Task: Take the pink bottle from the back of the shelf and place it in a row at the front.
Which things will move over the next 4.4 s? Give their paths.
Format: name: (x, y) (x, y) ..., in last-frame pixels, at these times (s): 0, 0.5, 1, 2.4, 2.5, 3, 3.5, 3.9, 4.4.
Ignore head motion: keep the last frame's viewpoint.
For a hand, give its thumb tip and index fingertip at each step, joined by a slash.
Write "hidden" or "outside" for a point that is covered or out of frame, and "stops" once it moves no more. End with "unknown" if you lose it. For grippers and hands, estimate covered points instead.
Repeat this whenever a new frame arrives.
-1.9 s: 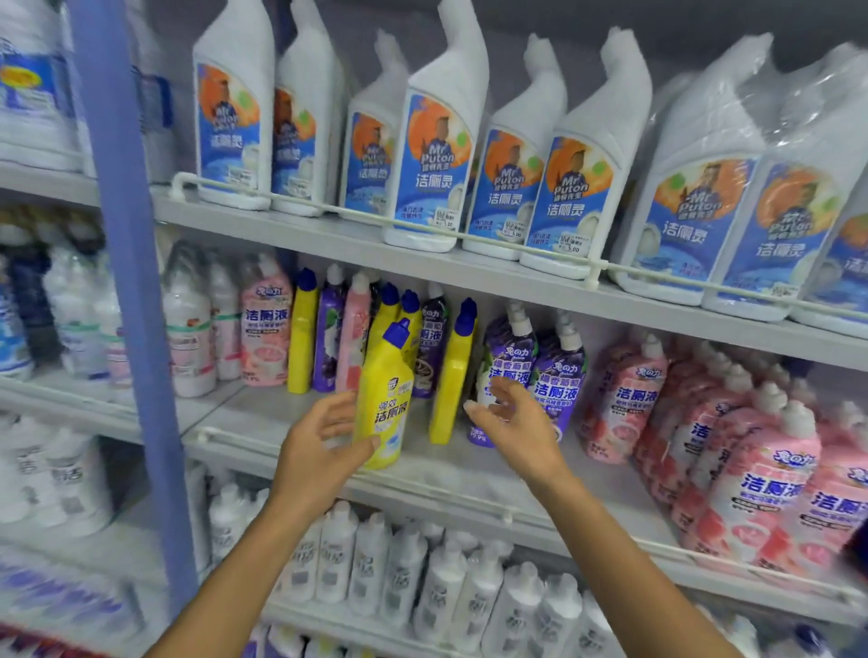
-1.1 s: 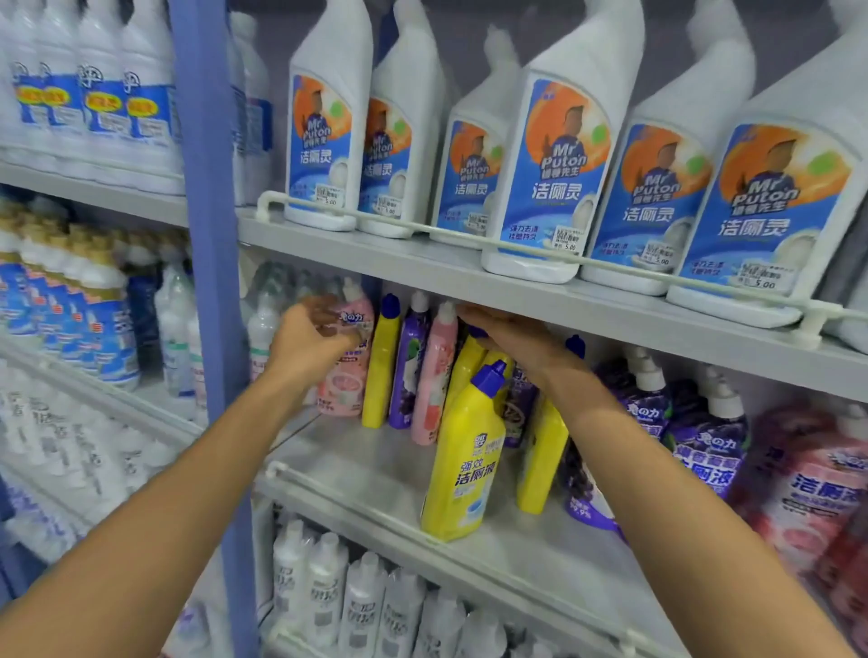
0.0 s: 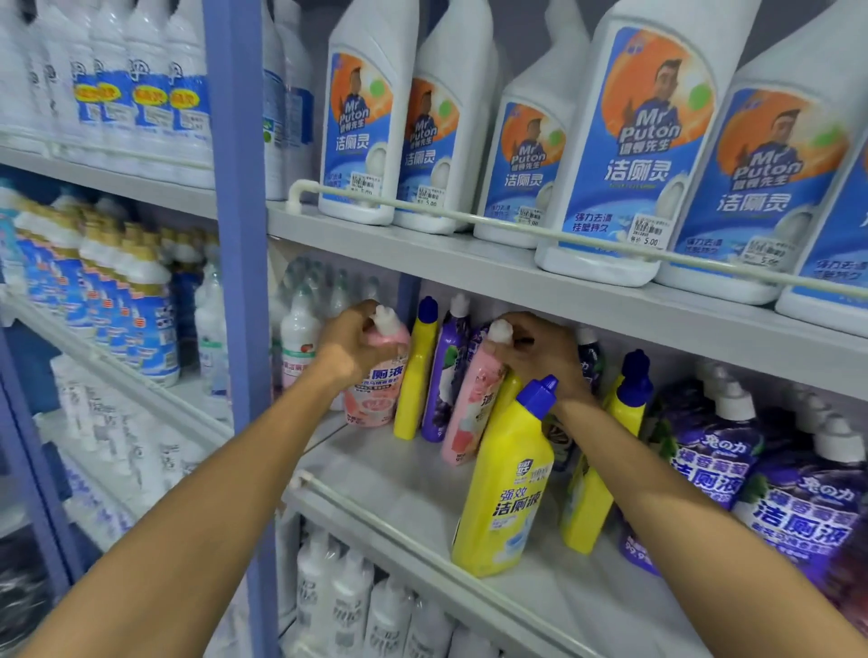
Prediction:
pink cleaner bottle: (377, 373) (381, 416) (467, 511) (803, 603) (829, 608) (822, 605) (783, 593) (795, 593) outside
pink cleaner bottle: (476, 396) (583, 414) (698, 574) outside outside outside outside outside outside
left hand: (404, 352)/(384, 320) (409, 382)/(397, 348) (523, 472)/(498, 417) (857, 560)/(813, 505) outside/(843, 513) (857, 627)/(818, 554) (805, 613)/(780, 548) (821, 612)/(804, 558) outside
right hand: (488, 349)/(498, 330) (598, 346)/(619, 351) (731, 458)/(768, 452) outside outside outside outside outside outside

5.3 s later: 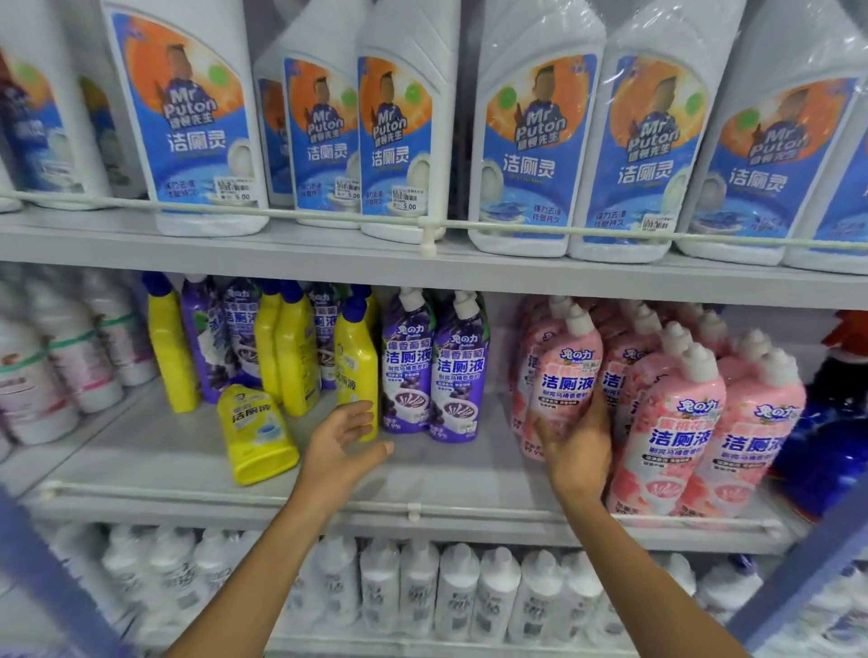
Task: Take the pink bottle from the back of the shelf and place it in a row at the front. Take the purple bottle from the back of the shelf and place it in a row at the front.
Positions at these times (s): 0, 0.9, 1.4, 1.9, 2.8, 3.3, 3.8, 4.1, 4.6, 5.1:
purple cleaner bottle: (206, 339) (206, 339) (206, 339) (207, 344) (191, 340) (172, 386) (183, 389) (173, 387) (220, 400) (370, 402)
purple cleaner bottle: (323, 332) (323, 332) (323, 332) (320, 332) (319, 319) (308, 344) (301, 369) (301, 371) (368, 409) (439, 419)
left hand: (389, 449)/(370, 408) (170, 507)/(136, 460) (191, 365)/(164, 329) (220, 270)/(189, 250) (171, 279)/(165, 284) (157, 312)/(154, 295) (187, 327)/(182, 322) (184, 349)/(171, 343) (229, 373)/(223, 349) (376, 377)/(367, 344)
right hand: (534, 416)/(591, 386) (286, 435)/(326, 390) (254, 315)/(285, 296) (308, 256)/(322, 263) (321, 263)/(323, 267) (302, 286)/(321, 276) (284, 314)/(304, 313) (281, 338)/(308, 313) (361, 365)/(375, 347) (440, 378)/(450, 341)

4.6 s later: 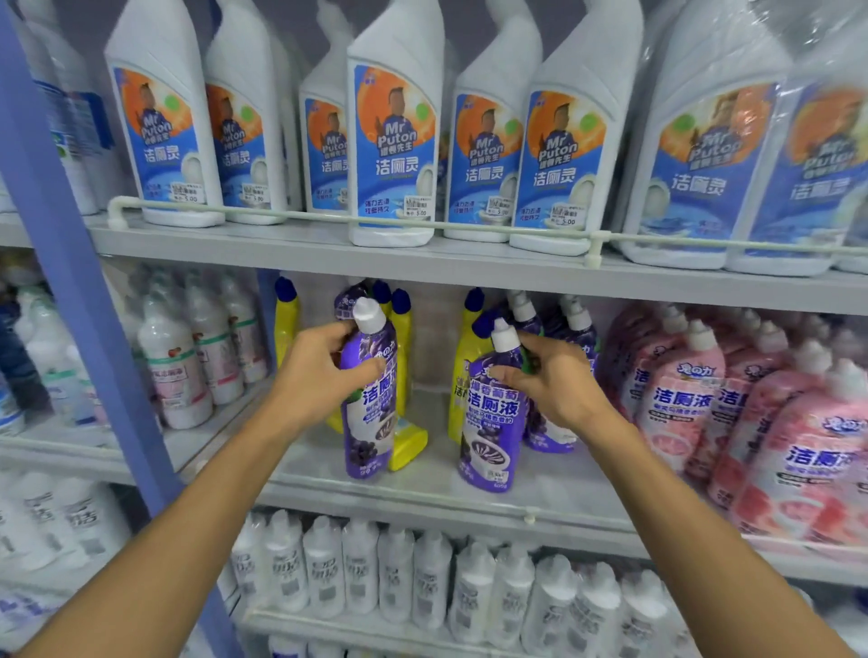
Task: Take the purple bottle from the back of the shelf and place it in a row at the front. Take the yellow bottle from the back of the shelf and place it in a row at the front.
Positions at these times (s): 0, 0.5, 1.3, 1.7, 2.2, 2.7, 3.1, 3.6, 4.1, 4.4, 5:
purple cleaner bottle: (369, 393) (501, 403) (521, 396) (512, 388) stops
purple cleaner bottle: (494, 411) (569, 423) (578, 402) (575, 400) (573, 398) (571, 397) (574, 399) stops
yellow bottle with blue cap: (403, 441) (403, 441) (403, 441) (403, 441) (403, 441) (403, 441) (403, 441) (403, 441) (368, 428) (370, 423) (322, 386)
left hand: (382, 369)/(379, 347) (509, 380)/(498, 349) (515, 413)/(512, 390) (500, 407)/(491, 389) (509, 408)/(497, 390) (510, 409)/(495, 387) (510, 412)/(482, 386) (388, 422)/(355, 401) (364, 408)/(344, 417) (363, 387)/(338, 401) (324, 378)/(302, 352)
right hand: (493, 369)/(502, 353) (573, 384)/(577, 349) (570, 428)/(593, 402) (566, 424)/(588, 403) (566, 420)/(584, 396) (567, 424)/(585, 398) (569, 425)/(590, 404) (453, 437)/(490, 401) (383, 426)/(408, 399) (371, 435)/(395, 410) (353, 421)/(375, 393)

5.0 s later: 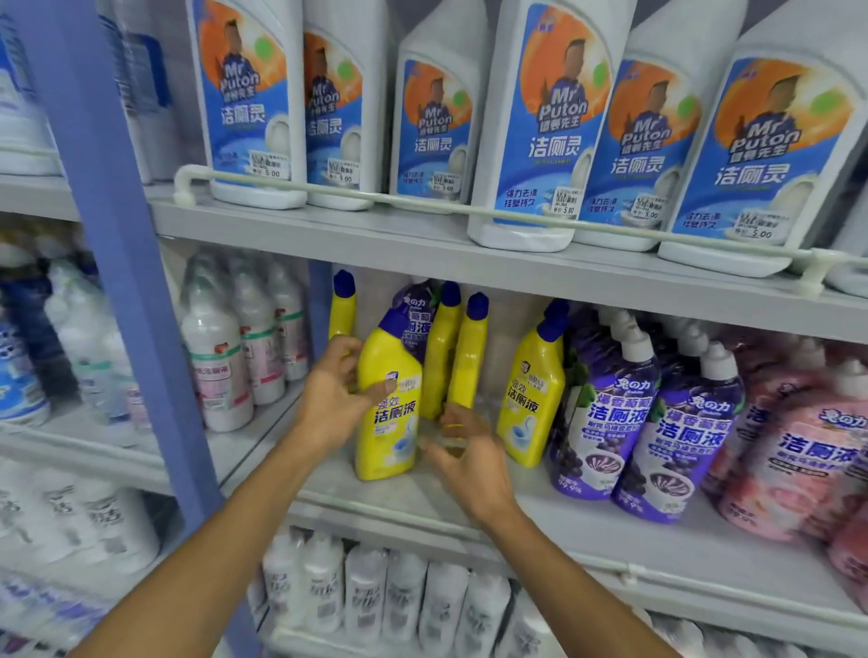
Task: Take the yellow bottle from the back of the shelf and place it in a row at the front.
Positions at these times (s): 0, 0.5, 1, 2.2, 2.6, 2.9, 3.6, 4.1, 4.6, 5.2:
yellow bottle with blue cap: (388, 400) (326, 387) (316, 373) (311, 372) (317, 373) (318, 374) (327, 378) (321, 379) (300, 378) (286, 380)
yellow bottle with blue cap: (468, 355) (468, 355) (459, 371) (454, 373) (442, 378) (424, 381) (416, 391) (411, 387) (375, 385) (357, 383)
left hand: (390, 391)/(366, 359) (332, 377)/(311, 342) (321, 365)/(297, 335) (319, 361)/(293, 337) (316, 366)/(303, 339) (319, 368)/(304, 343) (329, 370)/(315, 351) (318, 378)/(310, 353) (305, 376)/(285, 356) (289, 375)/(263, 361)
right hand: (418, 442)/(441, 409) (460, 364)/(492, 337) (446, 369)/(461, 358) (447, 375)/(464, 356) (429, 381)/(467, 347) (409, 384)/(433, 351) (413, 410)/(420, 378) (408, 410)/(420, 389) (381, 408)/(389, 388) (362, 404)/(373, 387)

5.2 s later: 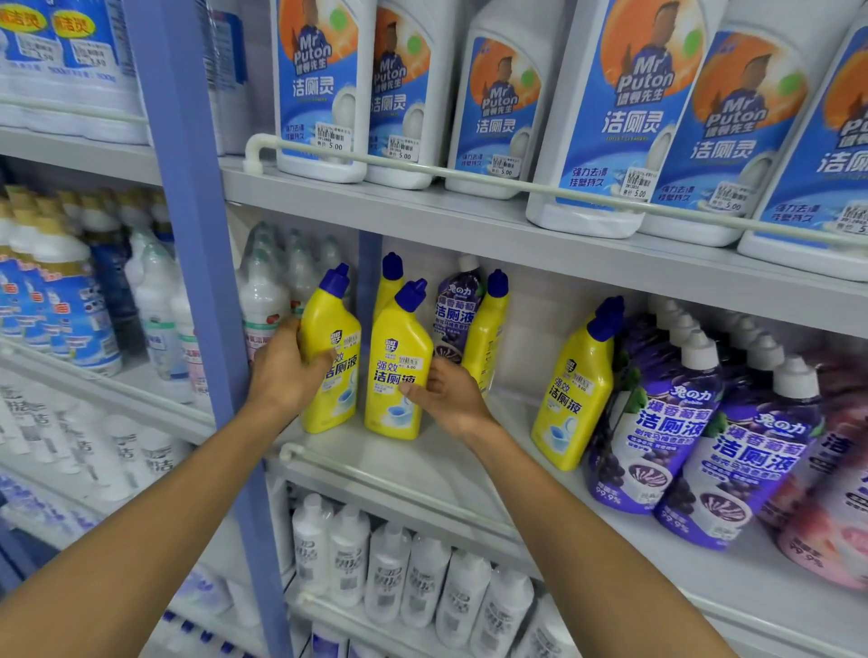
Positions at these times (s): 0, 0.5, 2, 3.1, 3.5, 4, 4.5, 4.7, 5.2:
purple cleaner bottle: (457, 312) (457, 312) (555, 413) (776, 500) (770, 491) (771, 493) (781, 485) stops
yellow bottle with blue cap: (397, 364) (396, 372) (481, 396) (499, 394) (483, 390) (450, 377) stops
left hand: (334, 351)/(311, 335) (438, 309)/(408, 267) (513, 354)/(485, 358) (525, 397)/(491, 371) (498, 388)/(472, 369) (470, 370)/(440, 354) stops
right hand: (400, 387)/(412, 372) (453, 317)/(474, 297) (567, 353)/(601, 325) (711, 497)/(818, 477) (707, 494)/(814, 475) (713, 496)/(818, 477) (685, 466)/(757, 440) (598, 402)/(644, 371) (565, 340)/(590, 336)

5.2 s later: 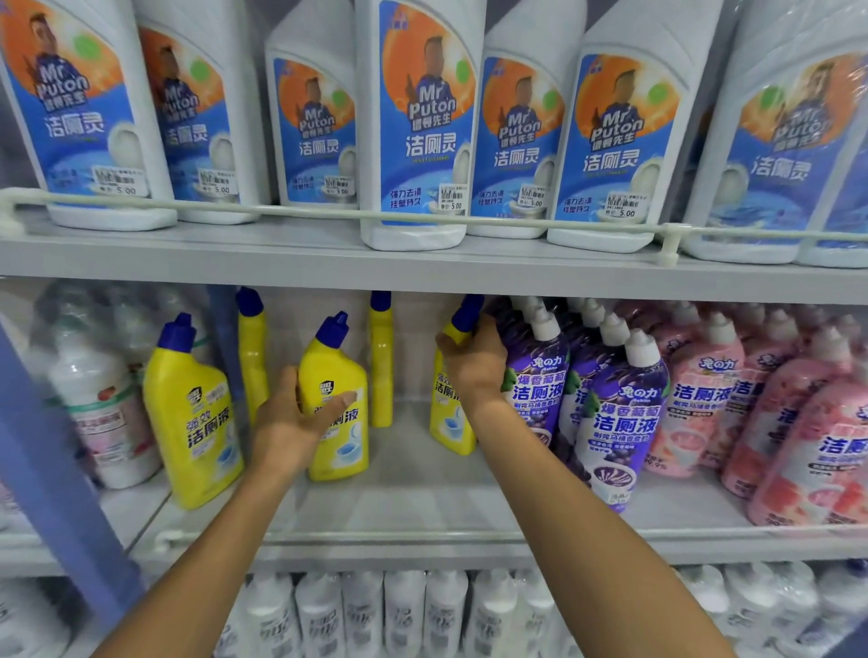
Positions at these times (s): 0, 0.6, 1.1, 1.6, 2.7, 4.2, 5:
yellow bottle with blue cap: (334, 403) (331, 396) (330, 381) (308, 388) (306, 397) (301, 371) (303, 351)
yellow bottle with blue cap: (381, 361) (381, 361) (381, 361) (381, 361) (428, 368) (418, 364) (418, 364)
yellow bottle with blue cap: (454, 384) (404, 399) (396, 387) (369, 386) (369, 383) (360, 368) (355, 350)
left hand: (353, 391)/(317, 388) (350, 383)/(314, 382) (348, 376)/(320, 366) (331, 384)/(297, 368) (324, 390)/(291, 373) (312, 405)/(289, 404) (316, 398)/(290, 385)
right hand: (440, 339)/(461, 329) (387, 368)/(403, 351) (383, 370)/(398, 337) (361, 371)/(371, 342) (395, 311)/(411, 303) (357, 406)/(392, 400) (355, 391)/(369, 392)

